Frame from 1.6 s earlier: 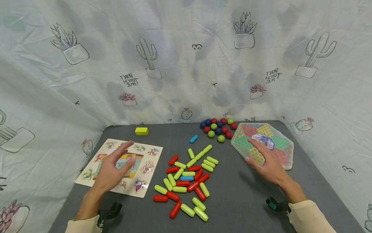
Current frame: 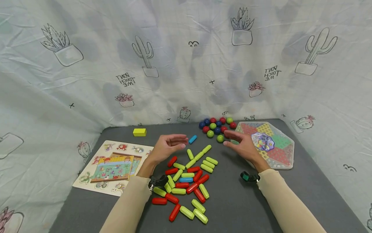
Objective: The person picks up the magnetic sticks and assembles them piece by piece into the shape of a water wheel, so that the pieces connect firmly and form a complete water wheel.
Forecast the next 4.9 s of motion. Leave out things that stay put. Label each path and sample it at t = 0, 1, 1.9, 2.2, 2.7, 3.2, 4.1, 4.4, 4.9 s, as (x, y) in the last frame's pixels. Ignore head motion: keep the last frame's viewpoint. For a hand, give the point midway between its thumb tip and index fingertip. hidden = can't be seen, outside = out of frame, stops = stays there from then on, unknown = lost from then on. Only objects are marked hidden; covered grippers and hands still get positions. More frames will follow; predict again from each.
blue magnetic stick: (192, 139) hidden (195, 139) (202, 145) (206, 151) (215, 159) (220, 164) stops
green magnetic ball: (220, 138) (218, 140) (218, 142) (218, 144) (216, 148) (221, 153) (225, 156) stops
red magnetic stick: (199, 195) (199, 195) (199, 195) (199, 195) (199, 195) (199, 195) (199, 195) (203, 188) (200, 183)
lime magnetic stick: (203, 191) (203, 191) (203, 191) (203, 191) (203, 191) (203, 191) (203, 191) (207, 186) (203, 180)
blue magnetic stick: (186, 180) (186, 180) (186, 180) (186, 180) (186, 180) (186, 180) (186, 180) (184, 169) (177, 156)
chain of lime magnetic sticks: (199, 156) (199, 156) (199, 156) (199, 156) (199, 156) (199, 156) (199, 156) (193, 155) (191, 146)
left hand: (183, 142) (192, 136) (195, 140) (202, 145) (207, 152) (215, 161) (204, 217) (197, 197) (194, 176)
right hand: (223, 138) (215, 142) (216, 142) (218, 142) (216, 147) (219, 153) (224, 156) stops

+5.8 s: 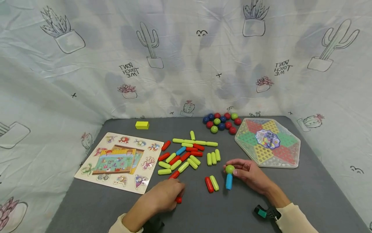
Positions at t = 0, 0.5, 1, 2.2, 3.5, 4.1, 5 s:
blue magnetic stick: (229, 181) (227, 216) (214, 204) (205, 193) (227, 189) (222, 184) (225, 179)
green magnetic ball: (230, 170) (220, 200) (211, 188) (205, 179) (219, 178) stops
red magnetic stick: (178, 200) (184, 204) (180, 186) (198, 184) (217, 191) (216, 192) (222, 189)
red magnetic stick: (209, 184) (209, 184) (209, 184) (209, 184) (200, 173) (205, 183) (211, 187)
left hand: (176, 202) (183, 207) (180, 191) (198, 188) (201, 175) (207, 184) (188, 167)
right hand: (229, 169) (218, 199) (208, 188) (204, 180) (216, 178) (217, 181) (226, 187)

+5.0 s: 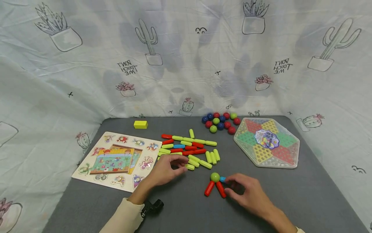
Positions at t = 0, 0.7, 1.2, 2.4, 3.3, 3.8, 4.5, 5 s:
blue magnetic stick: (224, 179) (225, 177) (223, 176) (226, 167) (225, 167) (225, 167) (217, 175) (215, 178)
green magnetic ball: (215, 177) (214, 177) (212, 178) (219, 173) (219, 175) (219, 176) (212, 185) (205, 182)
red magnetic stick: (221, 190) (222, 188) (221, 187) (230, 176) (230, 177) (230, 178) (223, 185) (214, 189)
red magnetic stick: (209, 188) (211, 190) (211, 191) (225, 186) (225, 187) (225, 187) (220, 196) (205, 196)
lime magnetic stick: (189, 167) (190, 170) (202, 181) (213, 183) (214, 185) (214, 186) (207, 197) (194, 188)
lime magnetic stick: (206, 164) (206, 164) (206, 164) (204, 162) (208, 175) (208, 175) (201, 186) hidden
lime magnetic stick: (194, 163) (194, 163) (194, 163) (194, 163) (194, 163) (197, 163) (207, 177) (205, 171)
left hand: (186, 167) (193, 173) (205, 184) (204, 165) (209, 176) (197, 165) (208, 178) (204, 174)
right hand: (224, 188) (220, 191) (219, 190) (229, 178) (228, 179) (229, 179) (220, 186) (213, 192)

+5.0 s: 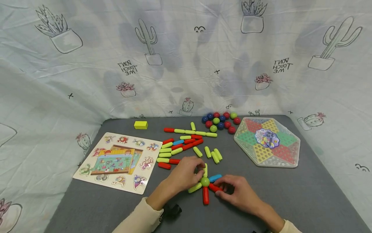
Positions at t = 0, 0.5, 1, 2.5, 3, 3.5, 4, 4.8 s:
blue magnetic stick: (215, 178) (215, 182) (213, 187) (209, 195) (205, 197) (203, 197) (201, 199) hidden
red magnetic stick: (215, 188) (212, 193) (207, 196) (198, 201) (194, 202) (192, 202) hidden hidden
red magnetic stick: (206, 195) (200, 197) (193, 198) hidden hidden hidden hidden hidden
lime magnetic stick: hidden hidden hidden hidden (201, 169) (202, 170) (204, 172) (207, 179)
lime magnetic stick: (205, 170) (207, 170) (208, 173) (210, 178) (209, 181) (208, 183) (209, 186) (203, 191)
red magnetic ball: (232, 130) (232, 130) (232, 130) (220, 175) (219, 180) (220, 183) (221, 188) (211, 202)
left hand: (204, 173) (204, 184) (204, 182) (207, 183) (202, 185) (201, 186) (200, 186) (201, 182)
right hand: (213, 191) (234, 159) (236, 130) (220, 175) (220, 177) (233, 132) (229, 121) (228, 129)

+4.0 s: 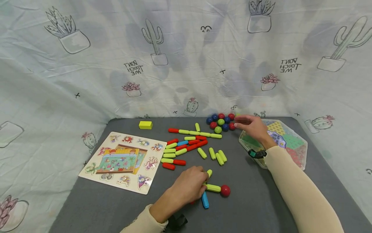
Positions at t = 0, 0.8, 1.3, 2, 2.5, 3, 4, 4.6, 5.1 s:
lime magnetic stick: hidden hidden hidden (206, 170) (209, 172) (211, 175) (212, 178) stops
lime magnetic stick: (209, 173) (211, 181) (212, 182) (210, 181) (212, 184) (211, 187) (210, 191) stops
lime magnetic stick: (213, 188) (208, 194) (207, 196) (204, 194) (202, 194) (200, 195) (195, 198) stops
red magnetic ball: (226, 190) (216, 205) (212, 207) (209, 207) (205, 208) (199, 209) (192, 206) (190, 207) (188, 206)
red magnetic ball: (232, 126) (234, 130) (225, 170) (222, 182) (223, 187) (223, 192) (219, 199) (218, 200) (217, 202)
dark blue magnetic ball: (226, 127) (226, 127) (226, 127) (226, 127) (226, 127) (226, 127) (228, 144) (222, 177) (222, 180)
right hand: (234, 122) (233, 130) (226, 169) (224, 175) (237, 132) (229, 123) (228, 145) (221, 179) (227, 160)

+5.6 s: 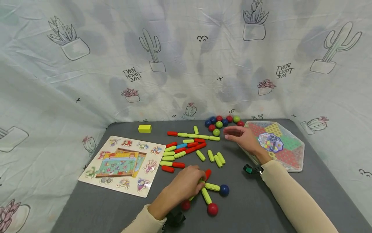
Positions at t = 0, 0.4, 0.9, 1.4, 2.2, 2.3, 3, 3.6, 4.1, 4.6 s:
red magnetic stick: (208, 175) (211, 178) (211, 178) (211, 178) (212, 180) (211, 180) (212, 182) (213, 189) (213, 192) (209, 196)
red magnetic stick: hidden hidden (202, 168) hidden hidden hidden (200, 169) (207, 175) (209, 178) (211, 182)
lime magnetic stick: (212, 187) (211, 191) (210, 191) (212, 192) (210, 193) (210, 193) (209, 194) (206, 198) (204, 200) (198, 200)
lime magnetic stick: (206, 196) (202, 197) (201, 197) (202, 199) (200, 201) (200, 201) (199, 200) (194, 201) hidden hidden
red magnetic ball: (185, 205) hidden hidden hidden hidden hidden hidden hidden (178, 176) (184, 169)
red magnetic ball: (212, 209) (203, 211) (202, 211) (202, 211) (200, 212) (200, 213) (198, 213) (188, 210) (185, 207) hidden
dark blue magnetic ball: (224, 190) (221, 199) (221, 200) (221, 200) (220, 201) (219, 202) (218, 204) (211, 212) (206, 215) (195, 214)
green magnetic ball: (216, 132) (216, 132) (217, 132) (222, 144) (221, 176) (221, 176) (222, 179) (224, 191) (224, 198) (218, 207)
red magnetic ball: (241, 124) (241, 124) (241, 124) (241, 124) (241, 124) (241, 124) (241, 124) (241, 124) (240, 124) (232, 130)
right hand: (224, 134) (219, 127) (214, 131) (221, 144) (220, 176) (220, 177) (235, 142) (244, 122) (238, 123) (232, 130)

